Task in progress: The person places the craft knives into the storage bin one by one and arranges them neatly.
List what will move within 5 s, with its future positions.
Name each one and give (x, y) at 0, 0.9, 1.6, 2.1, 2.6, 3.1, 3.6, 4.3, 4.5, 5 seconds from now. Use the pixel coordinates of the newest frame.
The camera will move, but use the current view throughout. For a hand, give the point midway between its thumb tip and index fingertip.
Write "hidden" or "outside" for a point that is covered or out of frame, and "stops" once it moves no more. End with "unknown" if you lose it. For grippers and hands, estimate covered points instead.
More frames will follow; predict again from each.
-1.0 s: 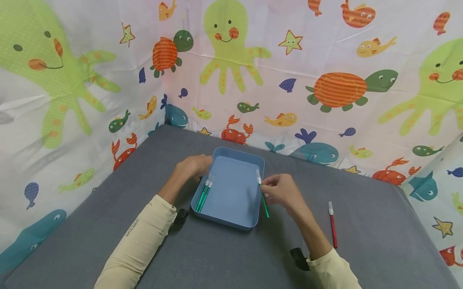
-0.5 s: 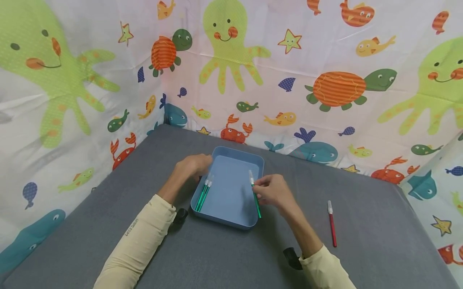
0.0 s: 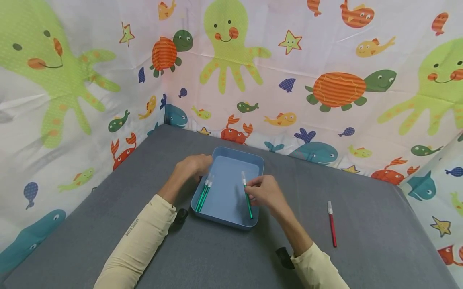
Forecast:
green craft knife: (247, 195) (231, 197) (219, 197) (212, 196) stops
right hand: (247, 188) (233, 190) (221, 191) (216, 192) (215, 193) (217, 192) (226, 188) (244, 184) (251, 184) (263, 183)

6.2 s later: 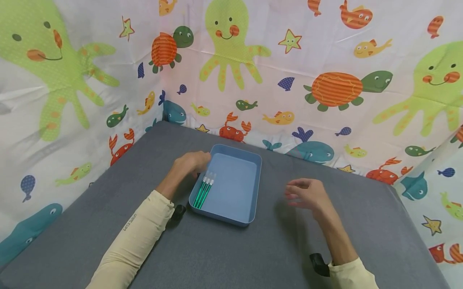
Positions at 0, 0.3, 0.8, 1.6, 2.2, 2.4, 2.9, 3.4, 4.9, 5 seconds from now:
red craft knife: (327, 221) (327, 221) (327, 221) (327, 221) (327, 221) (327, 221) (327, 220) (326, 220) (313, 199) (311, 198)
right hand: (288, 185) (296, 186) (309, 190) (327, 196) (332, 206) (331, 208) (327, 214) (325, 216) (313, 193) (310, 192)

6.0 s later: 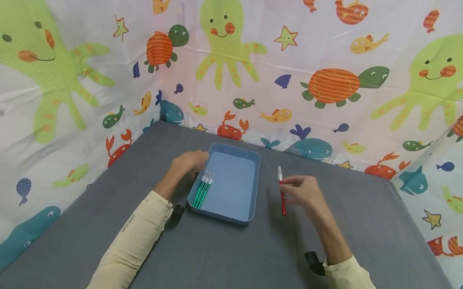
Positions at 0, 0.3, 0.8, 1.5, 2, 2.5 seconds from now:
red craft knife: (282, 191) (271, 190) (255, 190) (241, 191) (228, 192) (220, 194)
right hand: (281, 185) (271, 184) (254, 184) (240, 185) (228, 187) (221, 189)

